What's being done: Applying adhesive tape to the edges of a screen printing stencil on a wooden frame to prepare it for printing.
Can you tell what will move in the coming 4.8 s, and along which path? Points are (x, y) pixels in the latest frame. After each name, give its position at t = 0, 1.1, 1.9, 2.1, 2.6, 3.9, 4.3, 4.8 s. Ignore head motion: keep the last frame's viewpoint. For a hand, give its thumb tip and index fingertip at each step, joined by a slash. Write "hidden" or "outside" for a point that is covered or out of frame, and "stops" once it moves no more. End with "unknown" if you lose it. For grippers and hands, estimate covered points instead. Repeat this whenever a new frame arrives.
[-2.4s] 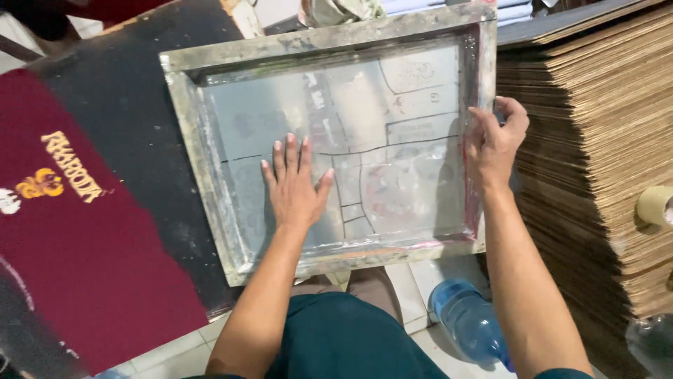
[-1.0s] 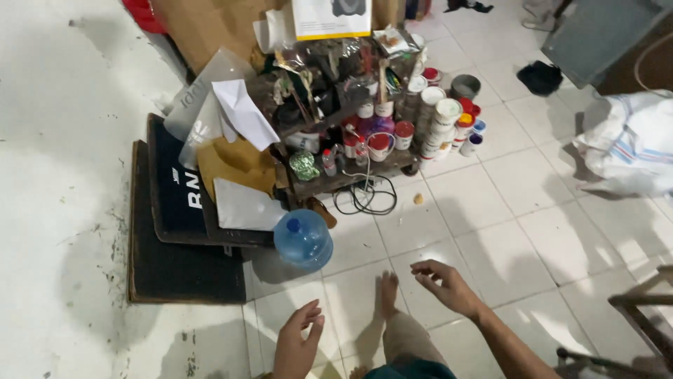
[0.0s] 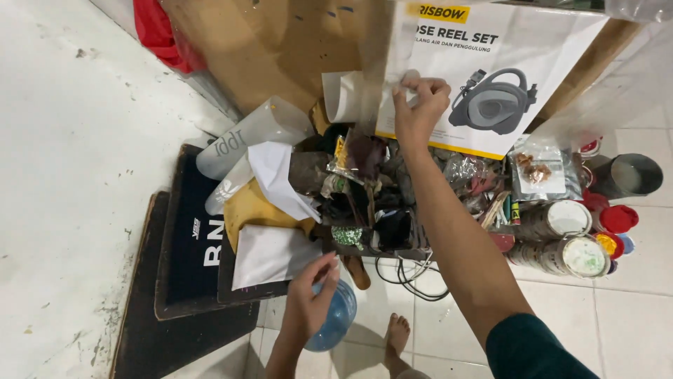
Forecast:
clear plastic film strip: (387, 72) (387, 139) (409, 250) outside outside outside hidden hidden
left hand: (336, 272)/(333, 255) (384, 44)/(384, 22) (362, 122)/(408, 148) (351, 282)/(427, 292) outside outside unknown
right hand: (398, 87)/(402, 84) (420, 168)/(418, 158) (443, 329)/(434, 304) outside outside unknown

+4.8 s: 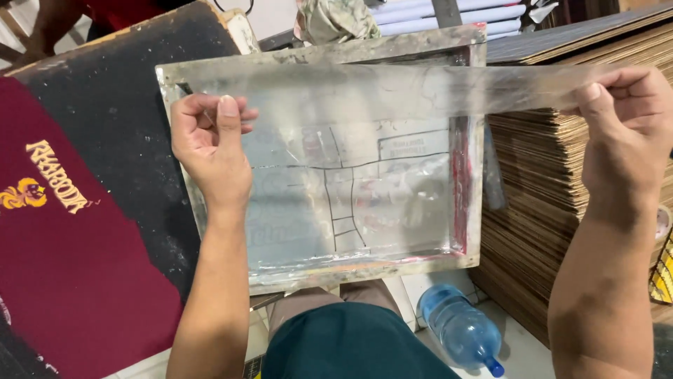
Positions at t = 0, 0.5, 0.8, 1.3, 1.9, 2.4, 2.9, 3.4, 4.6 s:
clear plastic film strip: (400, 93) (382, 87) (377, 87) (405, 98) (388, 193) (394, 193) (376, 191) (365, 191) (334, 266)
left hand: (225, 101)/(218, 104) (203, 115)/(191, 123) (201, 114)/(191, 121) (225, 121)/(210, 128) (279, 204)/(264, 190) (286, 188)/(274, 171) (269, 192)/(256, 178) (255, 193)/(252, 195) (223, 269)/(220, 272)
right hand: (587, 81)/(602, 83) (600, 61)/(598, 60) (598, 61)/(574, 83) (616, 65)/(613, 63) (509, 179)/(507, 184) (509, 197)/(522, 200) (488, 180)/(500, 184) (481, 171)/(489, 173) (438, 247)/(446, 236)

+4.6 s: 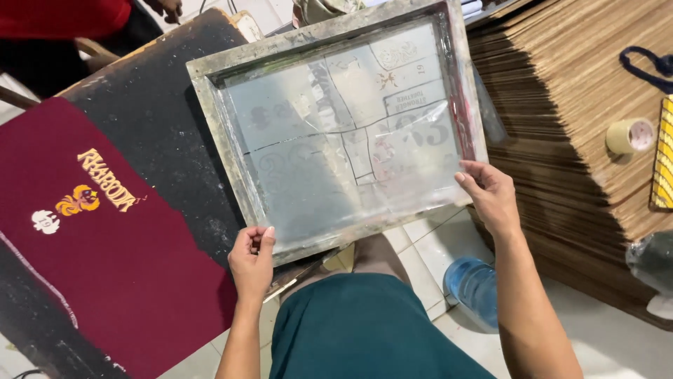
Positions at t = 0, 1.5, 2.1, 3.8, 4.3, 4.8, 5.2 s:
clear plastic film strip: (368, 208) (402, 232) outside outside outside hidden hidden
left hand: (270, 230)/(267, 234) (306, 275)/(300, 282) outside unknown
right hand: (457, 172)/(461, 163) (487, 192)/(490, 184) (234, 310)/(236, 296) unknown

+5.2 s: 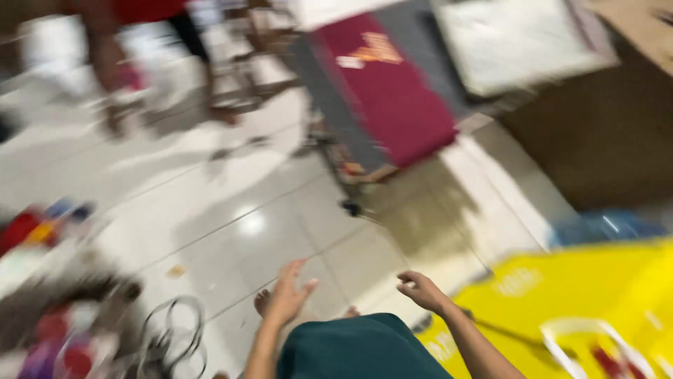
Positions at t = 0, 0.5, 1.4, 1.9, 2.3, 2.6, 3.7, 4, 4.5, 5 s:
roll of clear adhesive tape: outside outside outside outside outside outside outside (559, 4) outside outside
left hand: (313, 281)/(303, 261) (446, 199)/(442, 193) (539, 77)/(529, 74) (641, 20)/(627, 20) outside outside outside/(525, 6) (523, 4)/(518, 8) outside outside
right hand: (398, 285)/(398, 277) (494, 246)/(490, 243) (662, 66)/(667, 57) outside/(672, 24) outside (654, 5)/(651, 7) (576, 6)/(572, 13) (559, 7)/(550, 10) outside outside

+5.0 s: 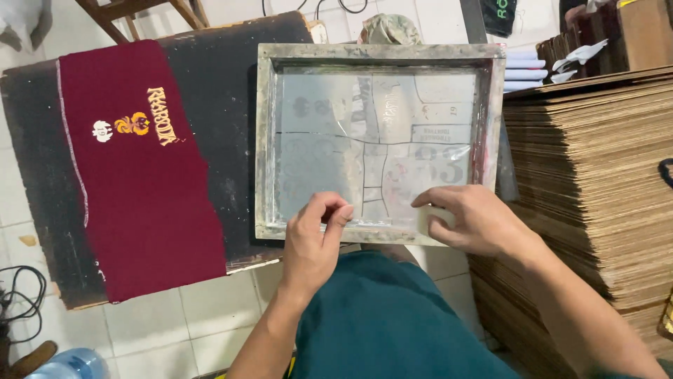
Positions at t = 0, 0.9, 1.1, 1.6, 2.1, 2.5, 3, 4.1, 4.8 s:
roll of clear adhesive tape: (436, 221) hidden hidden hidden (439, 219) (399, 213) stops
short piece of clear tape: hidden hidden hidden hidden (269, 310) (362, 214) (382, 136) (362, 103) (358, 92)

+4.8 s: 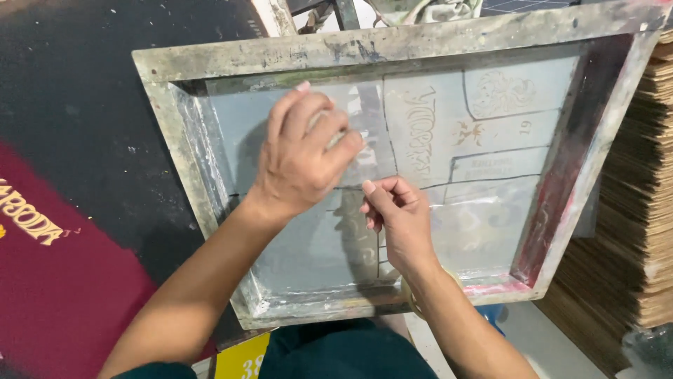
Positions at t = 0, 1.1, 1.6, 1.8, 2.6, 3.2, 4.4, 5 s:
roll of clear adhesive tape: (429, 293) (429, 293) (429, 293) (429, 293) (429, 293) (429, 293) (462, 289) (480, 290)
short piece of clear tape: (361, 142) (373, 133) (374, 137) (373, 139) (368, 144) (364, 151) (391, 167) (391, 167)
left hand: (354, 122)/(349, 138) (381, 66)/(361, 77) (375, 61)/(362, 74) (375, 62)/(362, 75) (344, 135)/(386, 83) (367, 177)/(386, 142) (455, 318)/(447, 277) (509, 329)/(506, 293)
right hand: (366, 183)/(371, 197) (368, 136)/(369, 156) (368, 136)/(372, 156) (369, 135)/(373, 157) (367, 135)/(376, 160) (452, 228)/(449, 218) (473, 326)/(476, 322) (493, 319)/(494, 306)

